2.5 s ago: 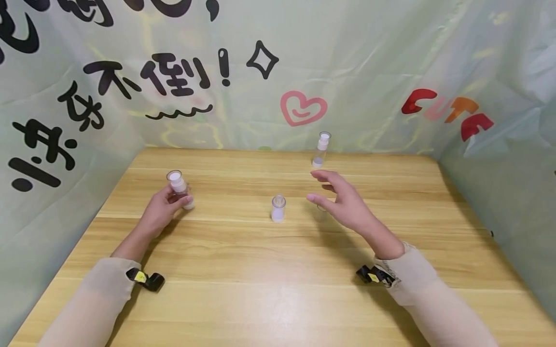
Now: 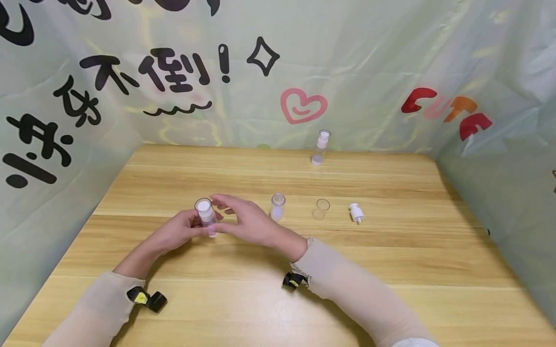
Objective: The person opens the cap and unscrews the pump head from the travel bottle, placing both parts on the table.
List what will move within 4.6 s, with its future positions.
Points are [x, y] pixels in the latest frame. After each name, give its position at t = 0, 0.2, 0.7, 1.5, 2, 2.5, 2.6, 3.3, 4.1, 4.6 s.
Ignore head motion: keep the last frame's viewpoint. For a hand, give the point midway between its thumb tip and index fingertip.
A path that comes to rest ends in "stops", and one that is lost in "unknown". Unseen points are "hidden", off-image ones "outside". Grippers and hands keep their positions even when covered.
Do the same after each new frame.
small clear travel bottle: [210, 225] [211, 225] [215, 230] [230, 233] [240, 235] [251, 238] [253, 238] [266, 241] [277, 244] [277, 244]
clear plastic cap: [204, 208] [206, 209] [209, 213] [225, 217] [235, 218] [248, 220] [251, 221] [265, 223] [277, 227] [277, 227]
white pump head: [205, 210] [206, 212] [210, 215] [225, 219] [236, 220] [249, 222] [252, 223] [265, 225] [277, 229] [277, 229]
left hand: [220, 225] [221, 228] [224, 236] [240, 235] [251, 238] [261, 241] [263, 242] [276, 245] [287, 248] [287, 246]
right hand: [212, 213] [209, 213] [208, 215] [224, 222] [236, 224] [248, 226] [251, 226] [265, 230] [277, 232] [275, 231]

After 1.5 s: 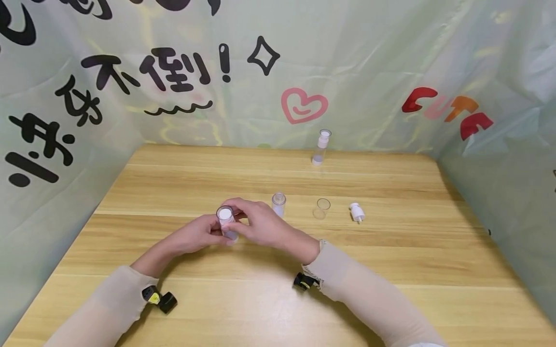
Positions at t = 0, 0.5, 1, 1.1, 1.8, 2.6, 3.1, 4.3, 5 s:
small clear travel bottle: [230, 232] [240, 234] [251, 237] [254, 237] [266, 240] [277, 243] stops
clear plastic cap: [226, 216] [236, 217] [248, 219] [251, 220] [265, 222] [277, 226] stops
white pump head: [226, 218] [237, 219] [249, 221] [252, 222] [265, 224] [277, 228] stops
left hand: [241, 234] [251, 237] [261, 241] [263, 241] [276, 244] [287, 247] stops
right hand: [225, 221] [236, 223] [249, 225] [251, 225] [265, 229] [277, 231] stops

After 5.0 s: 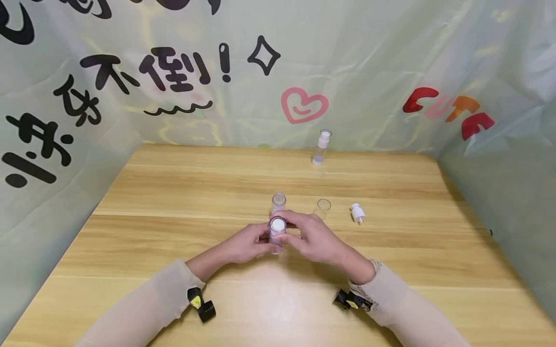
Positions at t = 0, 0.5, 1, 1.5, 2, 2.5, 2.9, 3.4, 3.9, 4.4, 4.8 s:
clear plastic cap: [278, 226] [290, 210] [292, 211] [301, 214] [314, 215] [325, 218] [328, 223] [331, 224] [330, 231] [329, 238] [330, 243]
right hand: [276, 231] [288, 216] [290, 214] [301, 217] [314, 216] [322, 222] [327, 229] [330, 229] [332, 233] [332, 241] [331, 246]

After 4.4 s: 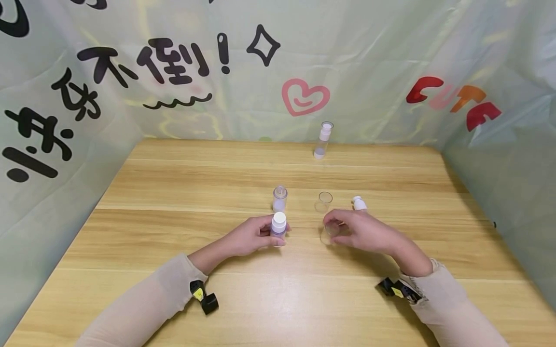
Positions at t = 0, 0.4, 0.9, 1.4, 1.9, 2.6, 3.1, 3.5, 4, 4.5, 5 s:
right hand: [333, 234] [331, 240] [327, 226] [306, 223] [291, 222] [276, 228] [275, 227] [276, 229] [277, 227] [281, 224] [277, 225]

